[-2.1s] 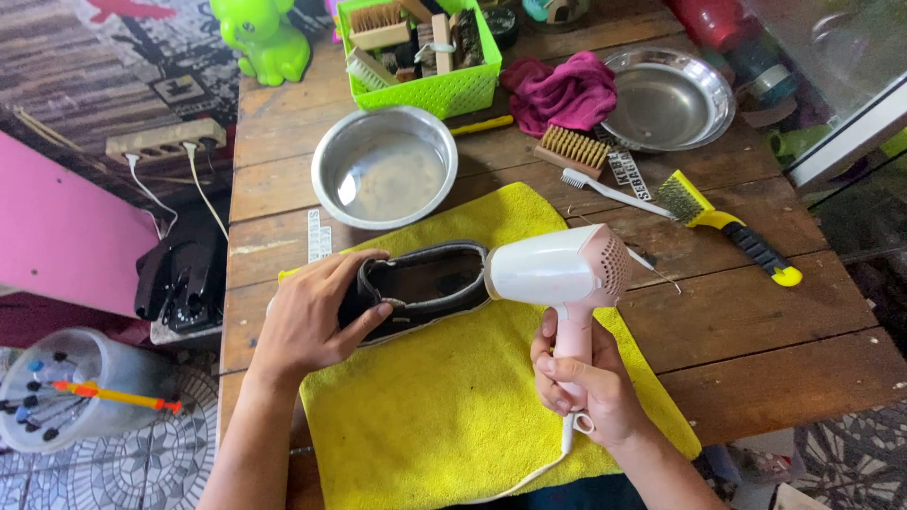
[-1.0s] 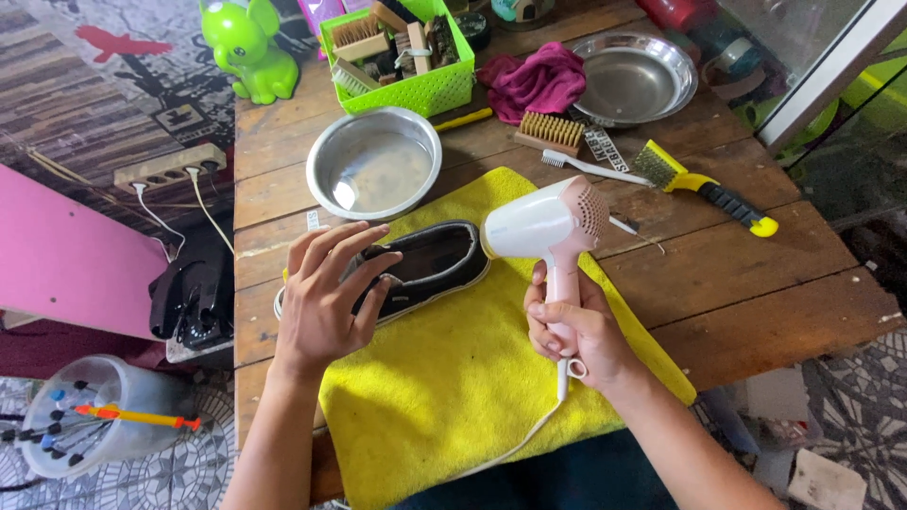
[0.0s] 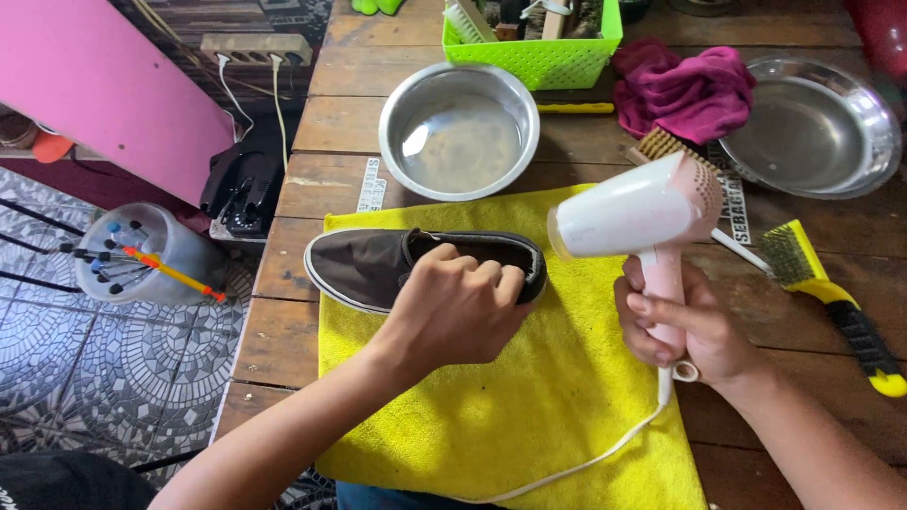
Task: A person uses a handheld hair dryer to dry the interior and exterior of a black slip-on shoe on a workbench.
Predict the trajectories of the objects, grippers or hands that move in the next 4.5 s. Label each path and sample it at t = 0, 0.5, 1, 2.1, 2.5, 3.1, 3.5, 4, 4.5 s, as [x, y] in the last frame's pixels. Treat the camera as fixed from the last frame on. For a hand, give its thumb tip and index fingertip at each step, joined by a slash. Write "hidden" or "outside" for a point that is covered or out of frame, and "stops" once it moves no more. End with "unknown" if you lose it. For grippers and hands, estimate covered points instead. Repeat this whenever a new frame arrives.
white and pink hair dryer: [649, 215] [644, 232] [684, 374] [518, 415] [494, 407] [504, 399] [516, 381] stops
black slip-on shoe: [414, 262] [418, 250] [414, 250] [445, 260] [445, 260] [432, 262] [464, 250] [471, 248] [473, 245]
left hand: [529, 296]/[489, 296] [555, 314]/[487, 302] [511, 274]/[473, 303] [459, 265]/[432, 268] [381, 250]/[372, 207] [410, 312]/[424, 225] [450, 292]/[456, 212] [457, 293]/[462, 207] [459, 294]/[458, 198]
right hand: [630, 302]/[635, 291] [633, 313]/[639, 305] [699, 369]/[653, 381] [555, 432]/[555, 447] [557, 449]/[526, 414] [554, 444]/[541, 398] [561, 431]/[565, 394] [559, 428]/[552, 394] [561, 424]/[559, 399]

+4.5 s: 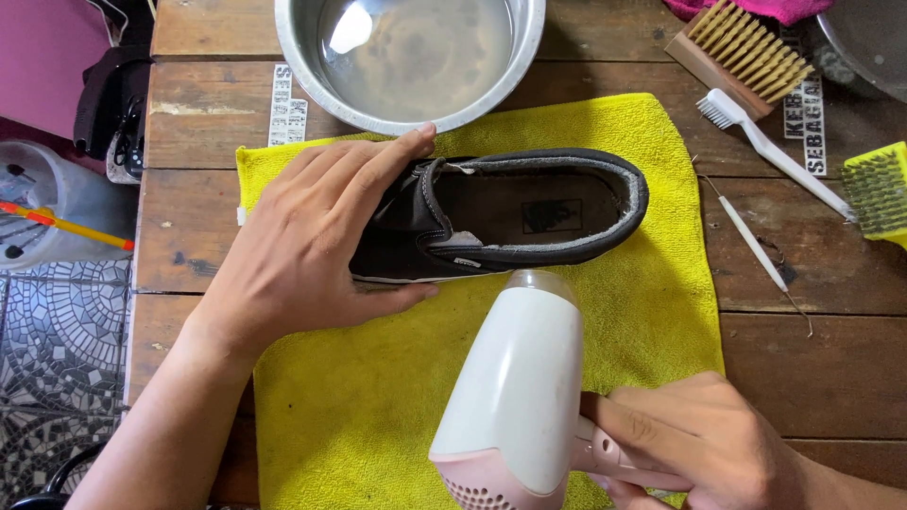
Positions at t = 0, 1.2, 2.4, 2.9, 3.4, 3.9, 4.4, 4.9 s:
white and pink hair dryer: [517, 408] [507, 432] [505, 437] [507, 420] [499, 429] [494, 433] [496, 423] [510, 426]
black slip-on shoe: [453, 215] [467, 211] [457, 216] [466, 223] [465, 222] [467, 220] [468, 228] [465, 233]
left hand: [436, 283]/[422, 134] [457, 231]/[447, 246] [469, 228]/[480, 228] [473, 246]/[465, 255] [472, 245]/[469, 250] [470, 251]/[471, 250] [479, 257]/[478, 256] [479, 258]/[487, 195]
right hand: [592, 463]/[588, 429] [590, 478]/[571, 431] [590, 471]/[559, 426] [577, 466]/[579, 436] [579, 484]/[561, 425] [579, 488]/[552, 421] [581, 486]/[559, 422] [588, 487]/[563, 425]

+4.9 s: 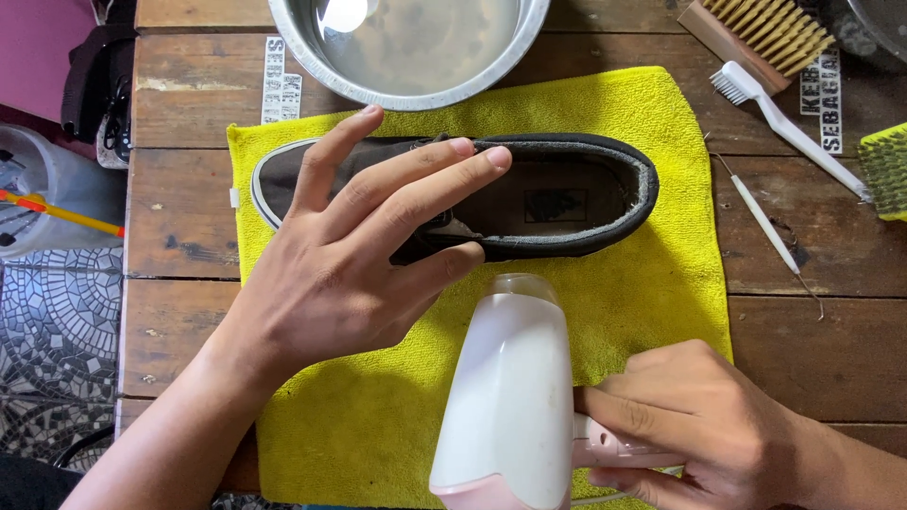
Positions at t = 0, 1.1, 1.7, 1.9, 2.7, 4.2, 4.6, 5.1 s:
white and pink hair dryer: [513, 411] [518, 405] [505, 398] [503, 396] [469, 424] [501, 405] [502, 406] [519, 406]
black slip-on shoe: [468, 210] [457, 201] [456, 176] [457, 177] [454, 200] [465, 196] [441, 211] [449, 204]
left hand: [482, 237]/[491, 169] [475, 249]/[485, 246] [481, 260]/[469, 273] [468, 258]/[460, 274] [464, 220]/[468, 224] [459, 203]/[457, 223] [405, 249]/[391, 135] [439, 260]/[420, 138]
right hand: [594, 472]/[568, 409] [589, 459]/[576, 413] [586, 459]/[564, 401] [582, 456]/[562, 400] [564, 490]/[528, 412] [578, 482]/[574, 425] [578, 484]/[558, 414] [580, 475]/[589, 429]

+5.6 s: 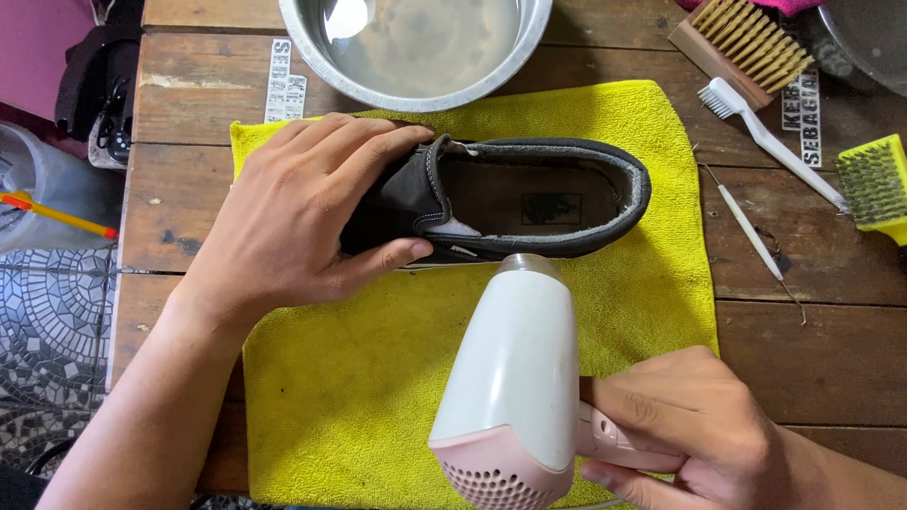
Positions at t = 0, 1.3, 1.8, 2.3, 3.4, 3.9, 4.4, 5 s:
white and pink hair dryer: [513, 390] [518, 382] [516, 390] [660, 339] [753, 248] [714, 278] [713, 288] [716, 293]
black slip-on shoe: [453, 198] [455, 201] [456, 201] [453, 202] [453, 203] [449, 211] stops
left hand: [435, 245]/[427, 133] [427, 233]/[428, 135] [438, 272]/[428, 136] [436, 272]/[427, 136] [439, 288]/[429, 133] [454, 274]/[437, 146] [457, 259]/[440, 149] [449, 244]/[441, 150]
right hand: [582, 464]/[572, 401] [587, 456]/[585, 388] [587, 464]/[566, 398] [698, 461]/[716, 422] [771, 410]/[731, 294] [712, 425]/[690, 326] [721, 431]/[690, 325] [714, 424]/[700, 300]

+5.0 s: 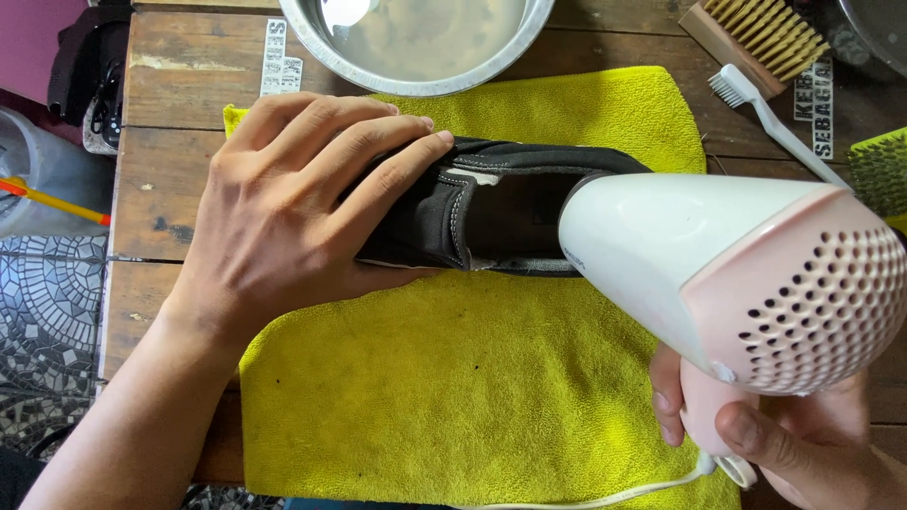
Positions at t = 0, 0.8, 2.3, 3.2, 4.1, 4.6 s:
white and pink hair dryer: [730, 286] [742, 289] [855, 206] [813, 210] [805, 198] [792, 242]
left hand: [453, 233]/[447, 134] [460, 245]/[451, 134] [446, 277]/[438, 122] [444, 275]/[443, 125] [428, 208]/[437, 134] [424, 203]/[454, 115]
right hand: [725, 421]/[712, 294] [711, 428]/[678, 409] [795, 352]/[836, 287] [741, 353]/[746, 286] [749, 344]/[766, 272] [725, 378]/[769, 237]

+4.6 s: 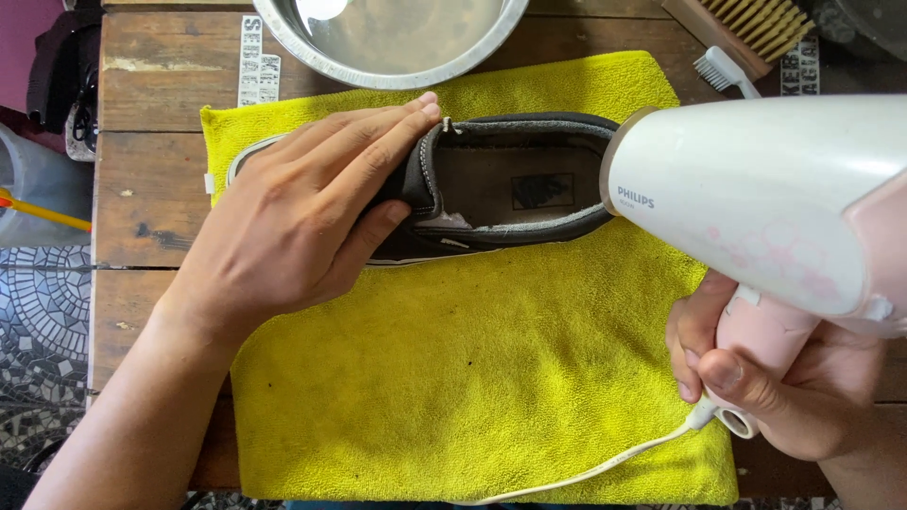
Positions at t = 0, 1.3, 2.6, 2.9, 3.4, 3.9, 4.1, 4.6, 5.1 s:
white and pink hair dryer: [779, 224] [613, 186] [618, 256] [407, 261] [321, 142] [257, 145] [247, 177] [350, 159] [451, 205]
black slip-on shoe: [442, 187] [285, 167] hidden outside hidden hidden hidden hidden hidden
left hand: [406, 198]/[433, 107] [434, 249]/[426, 109] [297, 158]/[249, 129] [304, 162]/[276, 139] [290, 153]/[270, 144] [270, 128]/[267, 141] [251, 106]/[255, 124] [238, 102]/[266, 131] [246, 132]/[263, 137]
right hand: [716, 364]/[756, 220] [583, 297]/[581, 310] [581, 421]/[561, 346] [412, 443]/[408, 360] [346, 294]/[353, 259] [295, 319]/[316, 277] [288, 340]/[314, 299] [379, 312]/[382, 273] [466, 405]/[452, 316]

